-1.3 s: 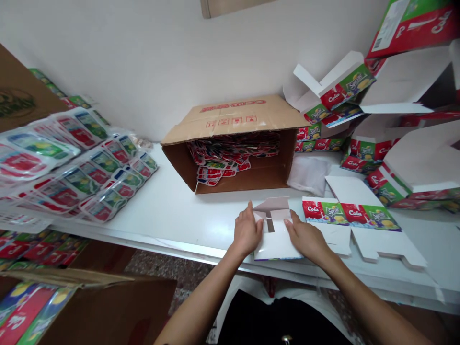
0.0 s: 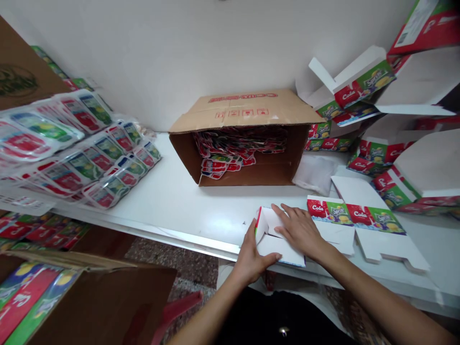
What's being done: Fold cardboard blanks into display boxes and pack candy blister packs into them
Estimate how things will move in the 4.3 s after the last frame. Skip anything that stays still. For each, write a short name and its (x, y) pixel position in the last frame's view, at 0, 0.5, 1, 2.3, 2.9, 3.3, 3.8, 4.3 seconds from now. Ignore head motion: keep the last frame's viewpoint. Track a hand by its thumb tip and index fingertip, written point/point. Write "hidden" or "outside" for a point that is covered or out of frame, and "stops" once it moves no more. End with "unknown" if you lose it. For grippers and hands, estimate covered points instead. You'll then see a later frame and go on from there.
red and green Cola/Sprite display box: (280, 237) (280, 236) (278, 235) (281, 236) (271, 213) (277, 208) (280, 209) (287, 224)
left hand: (278, 256)/(256, 219) (279, 252)/(253, 218) (270, 248)/(248, 234) (273, 248)/(255, 232) (245, 243)/(245, 225) (277, 233)/(248, 210) (264, 226)/(257, 208) (265, 222)/(264, 209)
right hand: (279, 225)/(273, 206) (274, 226)/(275, 205) (276, 225)/(275, 203) (280, 224)/(279, 204) (292, 278)/(280, 271) (305, 227)/(295, 223) (280, 206)/(271, 206) (290, 218)/(282, 217)

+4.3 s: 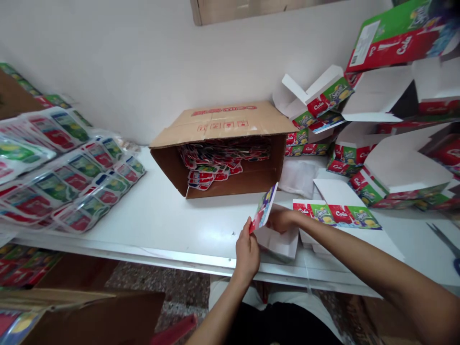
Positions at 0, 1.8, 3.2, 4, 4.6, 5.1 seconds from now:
red and green Cola/Sprite display box: (275, 230) (422, 31) stops
red and green Cola/Sprite display box: (337, 216) (337, 216) (312, 214) (268, 203) (270, 223) (269, 229)
left hand: (252, 231)/(251, 217) (254, 234)/(254, 227) (287, 217)/(282, 220) (255, 229)/(260, 207) (288, 294)/(300, 266) (260, 262)/(255, 266)
right hand: (277, 224)/(270, 223) (357, 121)/(357, 110) (312, 250)/(310, 219) (282, 212)/(278, 186) (290, 218)/(285, 208) (297, 225)/(290, 209)

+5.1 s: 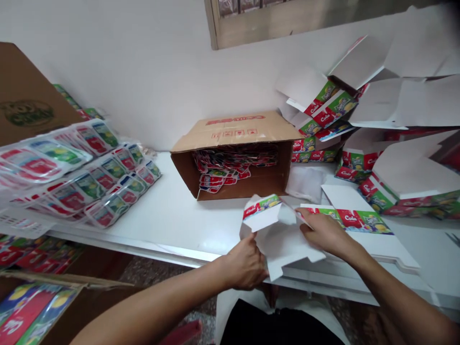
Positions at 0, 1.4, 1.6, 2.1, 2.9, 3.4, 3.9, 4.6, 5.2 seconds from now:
red and green Cola/Sprite display box: (277, 228) (273, 227) (271, 227) (272, 231) (276, 244) (275, 251) (275, 250) (271, 231) (278, 226)
left hand: (267, 257)/(263, 261) (277, 256)/(283, 239) (278, 258)/(282, 240) (249, 234)/(241, 218) (262, 230)/(249, 210) (271, 268)/(247, 229) (267, 264)/(246, 241) (253, 253)/(243, 233) (270, 231)/(240, 207)
right hand: (304, 225)/(297, 211) (279, 213)/(282, 206) (277, 214)/(285, 208) (279, 220)/(286, 213) (275, 214)/(270, 210) (272, 235)/(270, 221) (272, 236)/(269, 215) (283, 223)/(275, 203) (290, 212)/(289, 211)

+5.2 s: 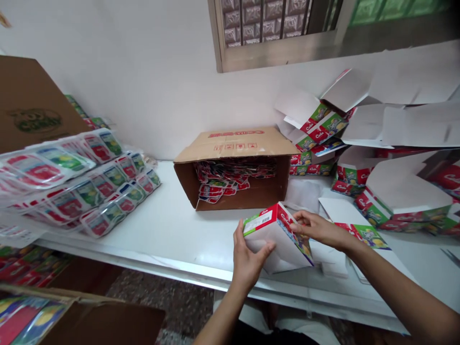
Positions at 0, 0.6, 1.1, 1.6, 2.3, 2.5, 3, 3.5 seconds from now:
red and green Cola/Sprite display box: (279, 238) (326, 141) (394, 80) stops
red and green Cola/Sprite display box: (346, 236) (346, 236) (346, 236) (346, 236) (340, 233) (345, 236) (312, 202) (270, 205)
left hand: (271, 243)/(241, 218) (253, 236)/(235, 221) unknown
right hand: (290, 224)/(289, 223) (379, 144)/(375, 146) (398, 129)/(410, 113) (345, 205)/(348, 193) (314, 261)/(315, 236) (323, 270)/(322, 238) (321, 218)/(305, 220) (279, 230)/(271, 231)

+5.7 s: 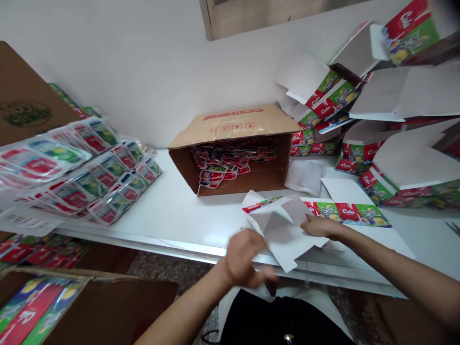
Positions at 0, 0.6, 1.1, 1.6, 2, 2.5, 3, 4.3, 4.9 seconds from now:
red and green Cola/Sprite display box: (282, 225) (266, 212) (269, 213) (270, 218) (269, 217) (268, 227) (272, 229) (274, 234) (271, 241)
left hand: (275, 272)/(276, 246) (256, 220)/(260, 205) (279, 243)/(278, 225) (277, 248)/(283, 231) (278, 246)/(283, 233) (254, 214)/(244, 205) (257, 216)/(251, 204) (271, 252)/(250, 218) (264, 250)/(249, 226)
right hand: (301, 226)/(297, 225) (294, 217)/(291, 228) (286, 223)/(280, 216) (276, 205)/(280, 203) (277, 211)/(283, 204) (278, 219)/(281, 212) (286, 210)/(285, 212) (272, 221)/(272, 208) (274, 215)/(273, 209)

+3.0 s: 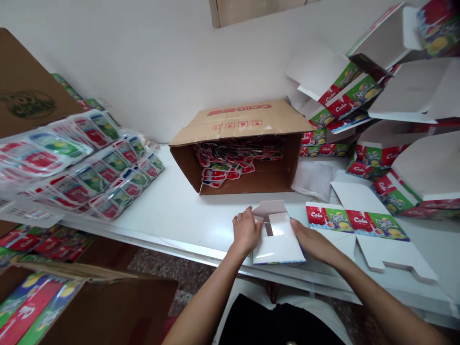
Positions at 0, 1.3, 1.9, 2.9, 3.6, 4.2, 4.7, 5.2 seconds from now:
red and green Cola/Sprite display box: (277, 237) (276, 243) (275, 252) (358, 210) outside outside outside outside
flat Cola/Sprite box blank: (355, 221) (355, 221) (355, 221) (355, 221) (355, 221) (355, 221) (351, 220) (328, 218)
left hand: (261, 221)/(255, 208) (275, 262)/(253, 223) (268, 260)/(252, 231) (248, 239)/(248, 228) (249, 236)/(247, 228) unknown
right hand: (293, 217)/(290, 218) (277, 228)/(277, 212) (279, 222)/(278, 214) (383, 246)/(367, 237) outside outside (329, 252)/(333, 227) (314, 254)/(314, 221)

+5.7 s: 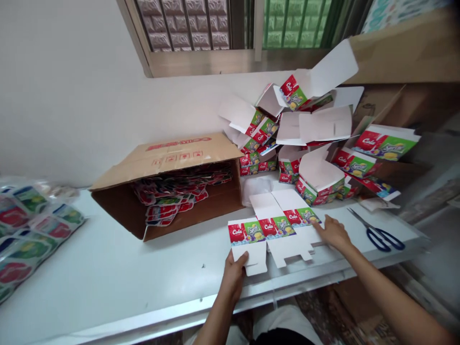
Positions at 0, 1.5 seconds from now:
flat Cola/Sprite box blank: (262, 230) (285, 234)
left hand: (251, 252)/(247, 244) (258, 240)/(248, 232)
right hand: (311, 222)/(321, 217) (306, 229)/(309, 223)

